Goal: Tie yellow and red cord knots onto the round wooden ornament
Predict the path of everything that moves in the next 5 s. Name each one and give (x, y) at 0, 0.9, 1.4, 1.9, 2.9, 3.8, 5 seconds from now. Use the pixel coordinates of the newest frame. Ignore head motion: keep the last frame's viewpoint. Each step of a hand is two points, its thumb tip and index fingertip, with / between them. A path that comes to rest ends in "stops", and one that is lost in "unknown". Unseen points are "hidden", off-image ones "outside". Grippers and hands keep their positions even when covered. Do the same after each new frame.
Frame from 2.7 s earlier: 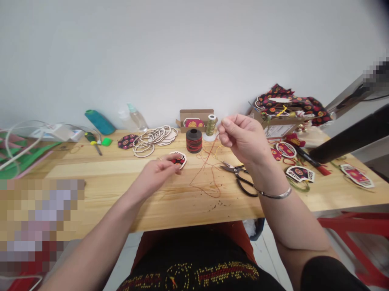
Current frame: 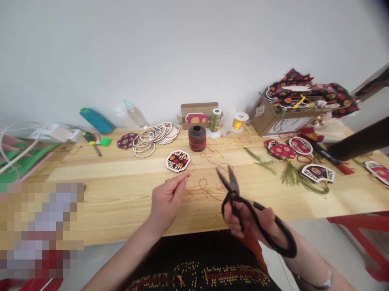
black-handled scissors: (249, 209) (231, 206) (232, 208) (233, 210) (273, 187) stops
left hand: (186, 182)/(190, 174) (190, 188)/(195, 180) (192, 189)/(196, 183) (193, 191)/(197, 185) (191, 186)/(195, 180) (197, 193)/(203, 188) (196, 187)/(197, 191)
right hand: (267, 204)/(230, 217) (244, 185)/(215, 220) (245, 192)/(217, 219) (238, 194)/(221, 219) (218, 192)/(213, 191) (204, 180)/(206, 185) (201, 211)/(193, 216)

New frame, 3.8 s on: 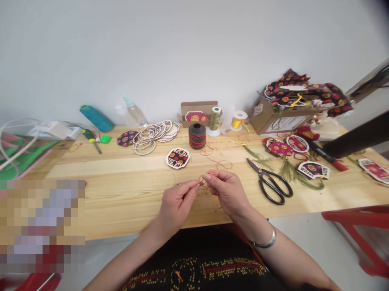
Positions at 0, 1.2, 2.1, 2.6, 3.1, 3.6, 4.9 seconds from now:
black-handled scissors: (267, 179) (267, 179) (267, 179) (267, 179) (267, 179) (265, 177) (225, 203)
red cord: (202, 179) (200, 182) (195, 184) (199, 187) (202, 177) (196, 176) (194, 182)
left hand: (197, 188)/(203, 183) (196, 183)/(197, 187) (194, 180)/(195, 180) (199, 185)/(202, 186) (198, 185)/(199, 187) (194, 180)/(196, 181) (195, 183)/(199, 183)
right hand: (204, 175)/(206, 180) (201, 205)/(193, 210) (194, 250)/(192, 251) (206, 181)/(196, 167) (231, 166)/(220, 154) (271, 181)/(269, 177) (214, 217)/(229, 213)

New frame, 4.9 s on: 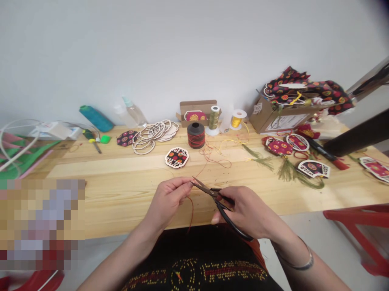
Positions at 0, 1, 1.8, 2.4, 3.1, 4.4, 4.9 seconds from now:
black-handled scissors: (222, 202) (219, 199) (221, 200) (230, 202) (263, 179) (265, 182) (265, 182)
red cord: (193, 181) (192, 182) (189, 180) (192, 183) (156, 190) (197, 178) (196, 180)
left hand: (194, 182)/(198, 182) (195, 183)/(199, 183) (188, 177)/(191, 177) (192, 182)/(196, 182) (139, 178)/(142, 174) (187, 178)/(191, 176) (191, 178)/(195, 176)
right hand: (212, 216)/(228, 212) (216, 205)/(218, 210) (214, 206)/(216, 215) (222, 212)/(232, 213) (267, 181)/(275, 190) (199, 182)/(198, 189) (197, 190)/(195, 198)

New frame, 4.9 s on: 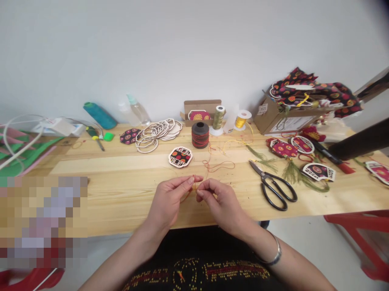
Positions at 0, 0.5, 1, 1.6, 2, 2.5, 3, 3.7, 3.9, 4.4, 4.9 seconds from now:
red cord: (201, 180) (202, 181) (205, 177) (205, 175) (205, 176) (212, 178) (232, 180) (205, 184) (205, 182) (197, 189) (194, 185)
left hand: (196, 178)/(200, 176) (198, 180)/(201, 177) (205, 187)/(210, 180) (204, 185)/(210, 189) (203, 184)/(207, 191) (201, 187)/(207, 190) (195, 181)/(198, 174) (206, 187)/(205, 196) (204, 185)/(205, 193) (198, 180)/(197, 180) (197, 177)/(198, 176)
right hand: (202, 191)/(200, 199) (202, 190)/(198, 194) (202, 180)/(204, 184) (205, 175)/(208, 183) (205, 176)/(202, 181) (223, 166)/(225, 173) (257, 151)/(257, 155) (209, 202)/(206, 204) (207, 207)/(204, 212) (196, 232)/(200, 229) (196, 248)/(199, 252)

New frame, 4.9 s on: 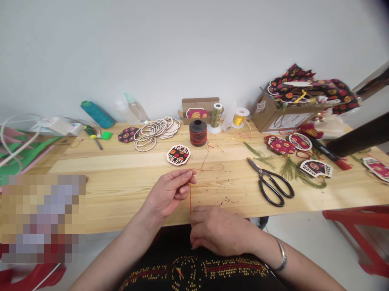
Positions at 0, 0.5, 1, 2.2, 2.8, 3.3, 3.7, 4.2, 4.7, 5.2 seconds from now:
black-handled scissors: (269, 179) (269, 179) (269, 179) (269, 179) (269, 179) (265, 178) (265, 179) (265, 176) (236, 210) (228, 208)
red cord: (191, 183) (194, 182) (201, 188) (201, 182) (201, 179) (197, 178) (197, 178) (197, 177) (196, 177) (198, 180)
left hand: (194, 175)/(195, 174) (196, 176)/(197, 177) (206, 183)/(207, 189) (202, 183)/(207, 194) (205, 183)/(207, 188) (198, 178)/(199, 180) (196, 179)/(197, 180) (194, 178)/(196, 177) (195, 177)/(197, 178) (199, 183)/(202, 183)
right hand: (193, 244)/(197, 247) (216, 194)/(209, 197) (203, 184)/(199, 180) (208, 177)/(206, 182) (206, 177)/(205, 184) (266, 178)/(266, 175) (272, 184)/(272, 181) (266, 182)/(268, 175) (227, 216)/(226, 216) (216, 215)/(227, 219)

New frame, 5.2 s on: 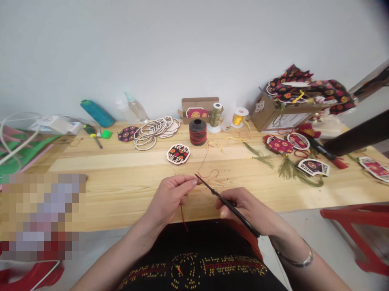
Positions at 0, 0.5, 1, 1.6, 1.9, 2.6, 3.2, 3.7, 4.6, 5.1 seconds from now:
black-handled scissors: (227, 205) (224, 201) (225, 199) (225, 202) (229, 197) (256, 176) stops
red cord: (198, 178) (199, 177) (199, 178) (195, 174) (191, 182) (192, 183) (196, 183) (199, 184) (203, 182) (202, 182)
left hand: (198, 181)/(201, 182) (199, 181)/(203, 179) (200, 181)/(203, 182) (194, 173)/(197, 172) (197, 177)/(198, 177) (193, 170)/(195, 170) (202, 172)/(204, 173) (202, 172)/(206, 173) (206, 178)/(209, 183) (204, 175)/(205, 179)
right hand: (216, 212)/(226, 217) (215, 210)/(222, 211) (215, 208)/(223, 213) (220, 213)/(220, 216) (221, 208)/(222, 211) (260, 179)/(266, 186) (201, 187)/(199, 182) (203, 191)/(200, 195) (208, 178)/(204, 171) (211, 174)/(208, 173)

